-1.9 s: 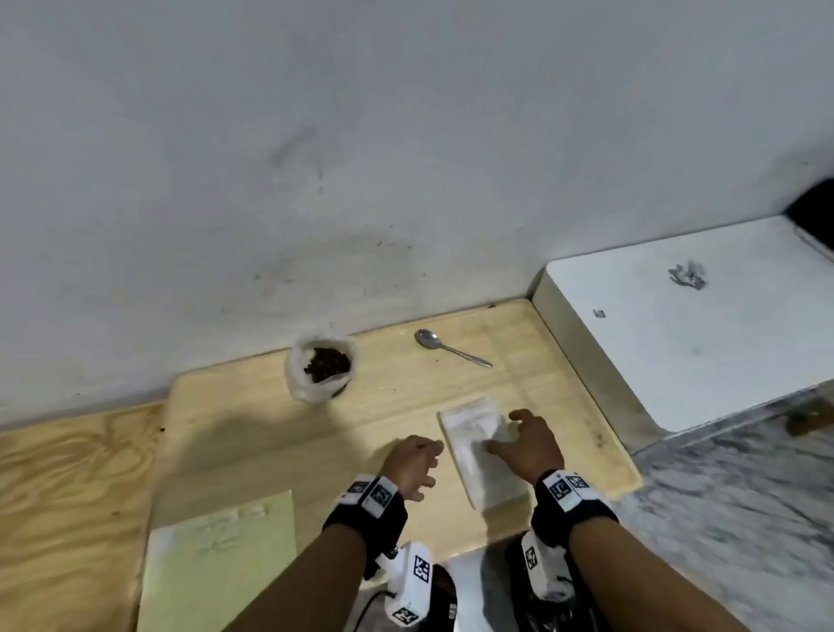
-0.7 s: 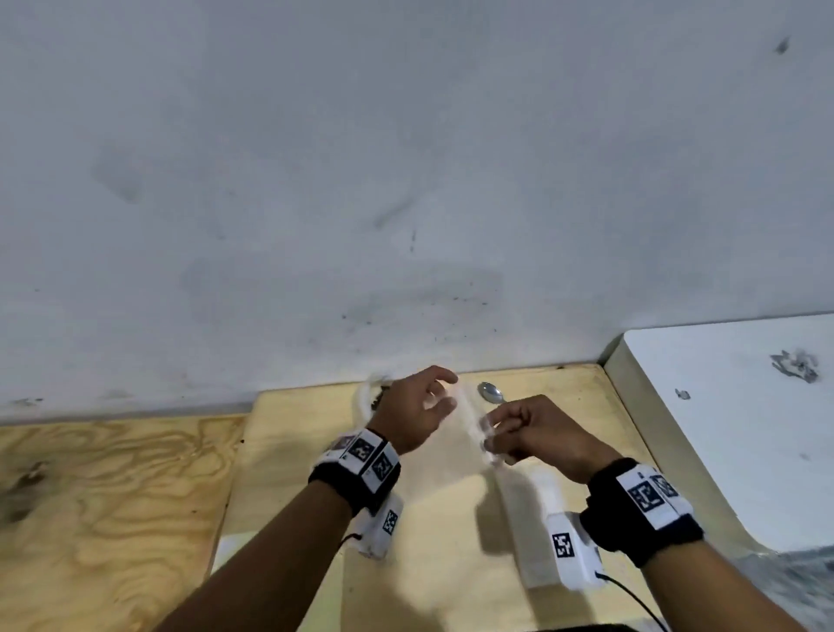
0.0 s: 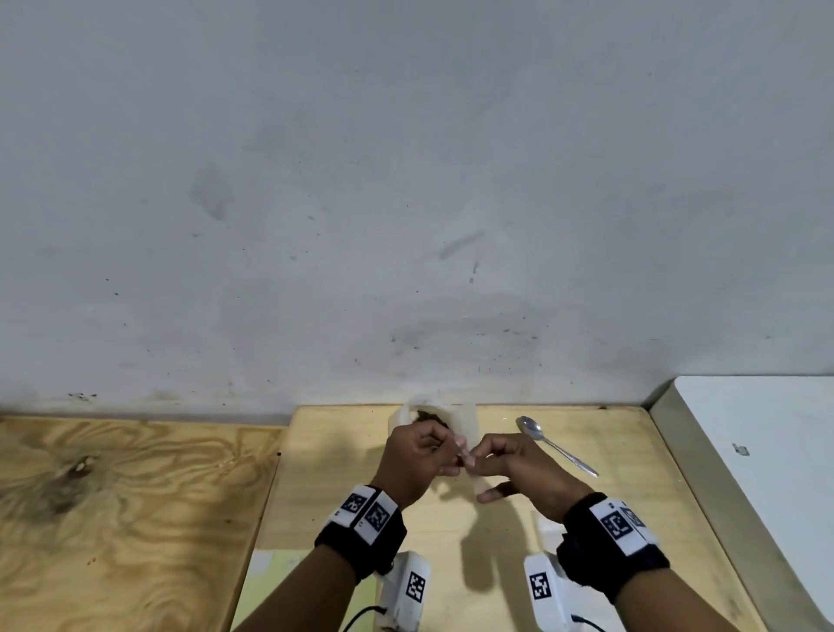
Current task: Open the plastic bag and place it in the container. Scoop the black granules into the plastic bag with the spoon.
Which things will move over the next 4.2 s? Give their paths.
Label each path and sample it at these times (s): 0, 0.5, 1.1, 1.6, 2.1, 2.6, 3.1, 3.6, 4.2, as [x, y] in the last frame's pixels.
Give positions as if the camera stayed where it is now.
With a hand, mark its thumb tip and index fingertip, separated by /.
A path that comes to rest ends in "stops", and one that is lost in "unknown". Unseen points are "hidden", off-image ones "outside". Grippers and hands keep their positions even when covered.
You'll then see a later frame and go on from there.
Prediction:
clear plastic zip bag: [463, 450] [480, 457] [458, 467] [440, 458] [438, 469] [428, 455] [401, 447] [393, 441] [399, 437]
metal spoon: [554, 444] [554, 444] [554, 444] [554, 444] [554, 444] [551, 428] [551, 438] [544, 418] [459, 408]
left hand: [460, 440]/[454, 450] [465, 441]/[468, 446] [445, 443]/[430, 466] [445, 494]/[443, 409] [449, 503]/[443, 415] [458, 470]/[430, 416] [427, 469]/[406, 420] [411, 462]/[400, 413] [418, 455]/[408, 421]
right hand: [465, 463]/[473, 470] [468, 466]/[475, 464] [482, 440]/[476, 440] [446, 456]/[441, 444] [449, 469]/[439, 446] [548, 443]/[550, 441] [574, 458]/[577, 464] [565, 426]/[566, 427] [471, 411]/[477, 414]

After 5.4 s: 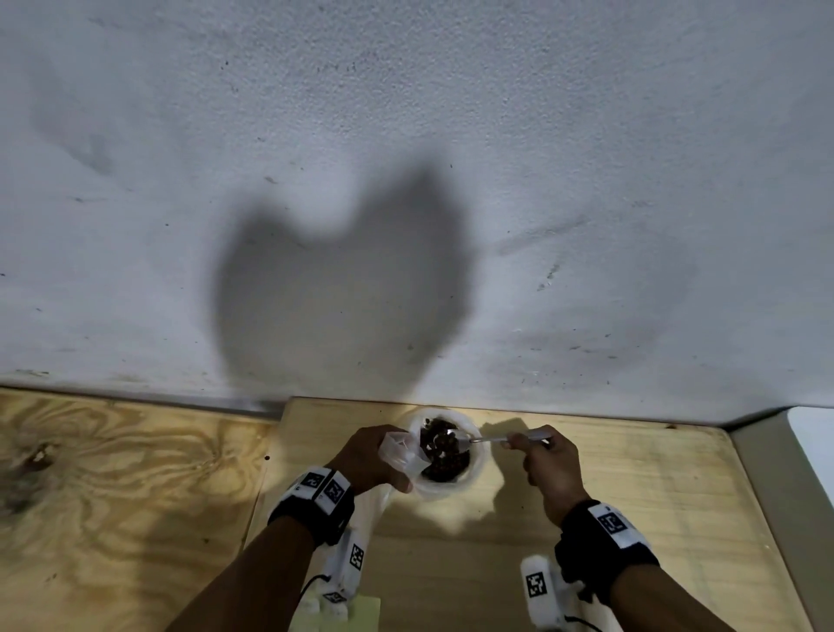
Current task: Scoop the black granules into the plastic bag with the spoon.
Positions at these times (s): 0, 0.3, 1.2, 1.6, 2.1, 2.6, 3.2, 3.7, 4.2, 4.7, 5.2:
metal spoon: [489, 440] [493, 429] [478, 450] [470, 455] [480, 455] [466, 434] [480, 449] [464, 449] [477, 451] [474, 465] [462, 478]
left hand: [407, 490]/[410, 444] [415, 493]/[415, 444] [403, 485]/[405, 446] [409, 481]/[408, 441] [410, 490]/[407, 446] [411, 497]/[407, 443] [411, 492]/[408, 453] [410, 486]/[408, 453] [410, 490]/[404, 449] [421, 504]/[407, 449] [421, 507]/[410, 449]
right hand: [514, 438]/[515, 443] [521, 423]/[524, 430] [490, 439]/[501, 447] [481, 454]/[493, 456] [504, 453]/[507, 454] [484, 423]/[499, 426] [493, 441]/[506, 451] [468, 448]/[482, 462] [501, 450]/[508, 459] [494, 462]/[518, 476] [479, 473]/[505, 492]

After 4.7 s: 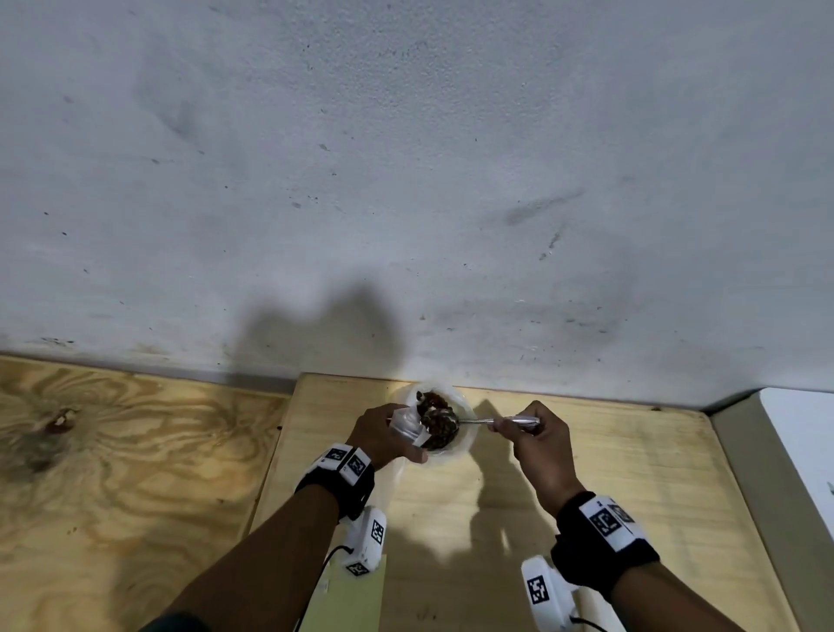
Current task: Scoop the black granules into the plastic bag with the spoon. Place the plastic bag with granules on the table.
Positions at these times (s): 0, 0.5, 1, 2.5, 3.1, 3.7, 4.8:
clear plastic zip bag: [404, 434] [408, 433] [404, 432] [434, 406] [452, 411] [444, 419] [463, 623]
metal spoon: [480, 421] [470, 425] [473, 426] [483, 444] stops
left hand: [428, 461]/[415, 416] [429, 462]/[418, 416] [426, 463]/[408, 412] [411, 357]/[412, 357] [429, 357]/[422, 376] [416, 360]/[421, 365] outside/[435, 625]
right hand: [496, 424]/[518, 436] [484, 430]/[507, 444] [486, 429]/[488, 423] [478, 367]/[478, 372] [470, 360]/[476, 367] [496, 382]/[504, 388] outside

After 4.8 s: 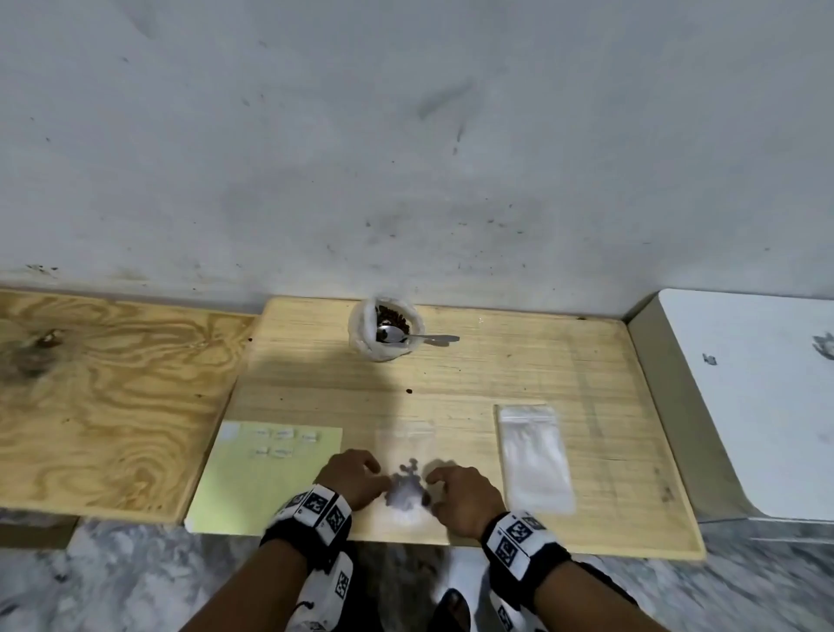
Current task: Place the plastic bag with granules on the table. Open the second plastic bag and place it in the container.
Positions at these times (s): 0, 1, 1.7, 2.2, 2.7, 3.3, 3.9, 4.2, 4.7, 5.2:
clear plastic zip bag: [534, 457] [542, 451] [433, 348] [356, 296] [377, 278] [399, 251] [396, 250] [395, 270] [386, 280] [367, 314]
left hand: [392, 478]/[380, 471] [521, 460]/[517, 452] [434, 329]/[441, 331] [363, 260]/[353, 280] [375, 264]/[363, 284] [422, 274]/[401, 222] [398, 292]/[393, 211] [398, 299]/[397, 220] [406, 307]/[397, 255] [386, 337]/[369, 313]
right hand: [430, 499]/[424, 477] [562, 469]/[570, 468] [477, 362]/[469, 348] [362, 289]/[363, 283] [391, 272]/[395, 274] [428, 258]/[408, 255] [421, 252]/[394, 242] [415, 273]/[391, 263] [401, 283]/[381, 273] [432, 330]/[453, 314]

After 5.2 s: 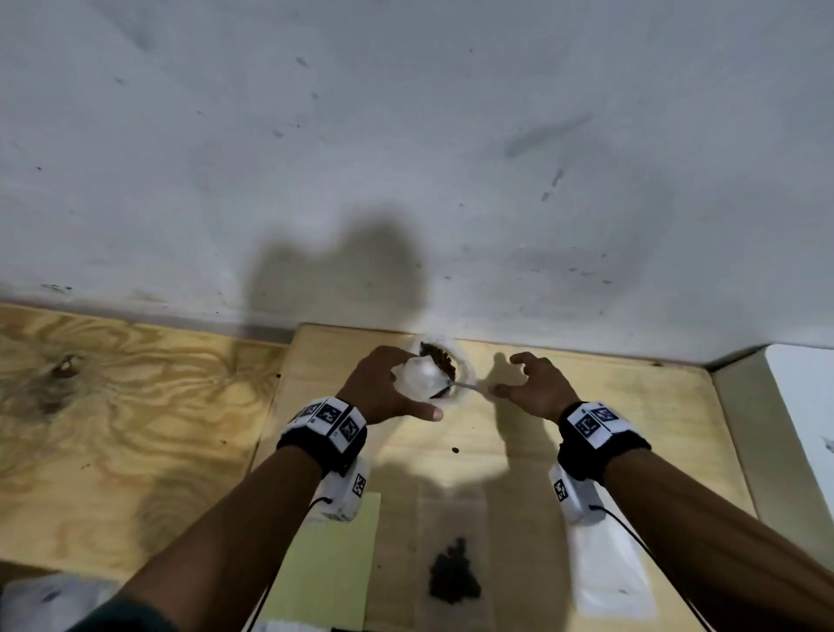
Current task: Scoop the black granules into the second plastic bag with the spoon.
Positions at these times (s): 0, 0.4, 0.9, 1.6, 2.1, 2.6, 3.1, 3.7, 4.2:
clear plastic zip bag: [417, 382] [418, 379] [409, 374] [422, 379] [414, 379] [407, 373] [396, 376] [407, 376] [405, 380]
metal spoon: [465, 386] [477, 370] [476, 351] [471, 369] [490, 343] [460, 338] [472, 350] [481, 346] [479, 365]
left hand: [439, 414]/[417, 374] [444, 405]/[422, 363] [432, 400]/[410, 358] [441, 411]/[420, 355] [435, 412]/[413, 353] [432, 401]/[410, 356] [419, 396]/[402, 353] [428, 399]/[409, 353] [424, 402]/[405, 357]
right hand: [487, 388]/[509, 363] [496, 375]/[505, 381] [489, 358]/[500, 363] [491, 371]/[495, 373] [525, 341]/[536, 345] [487, 337]/[501, 344] [476, 357]/[489, 361] [492, 355]/[505, 364] [489, 370]/[510, 380]

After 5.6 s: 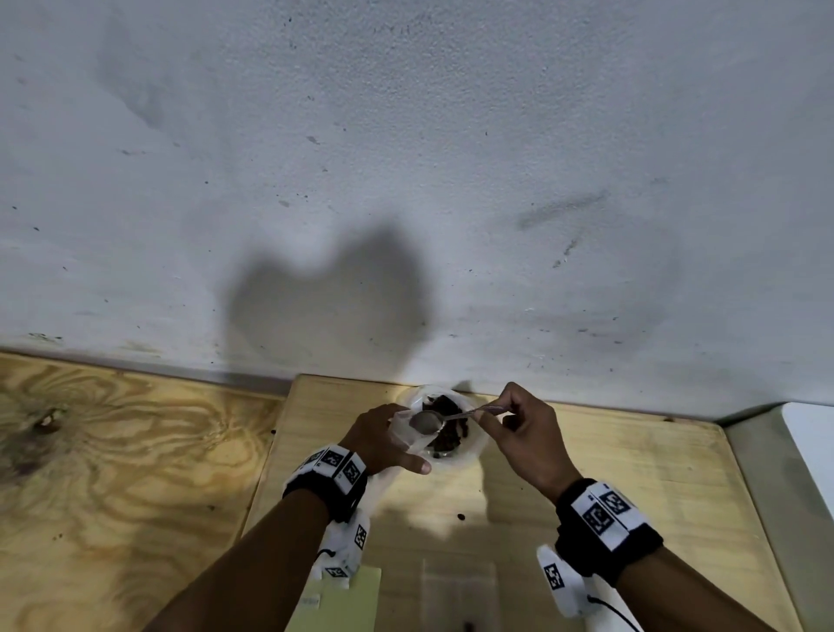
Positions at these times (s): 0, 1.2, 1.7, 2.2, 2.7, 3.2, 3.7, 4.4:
clear plastic zip bag: [408, 437] [405, 439] [411, 443] [414, 451] [416, 449] [402, 427] [437, 428] [460, 529]
metal spoon: [461, 416] [482, 445] [499, 426] [494, 449] [489, 438] [482, 437] hidden hidden
left hand: [428, 467]/[409, 413] [426, 466]/[407, 408] [428, 479]/[407, 410] [437, 495]/[412, 417] [440, 493]/[411, 416] [434, 468]/[400, 399] [462, 487]/[442, 381] [451, 470]/[441, 473]
right hand: [478, 414]/[501, 421] [503, 450]/[523, 455] [534, 428]/[557, 436] [522, 453]/[546, 467] [520, 441]/[543, 459] [492, 439]/[512, 440] [454, 415]/[455, 448] [484, 488]/[515, 497]

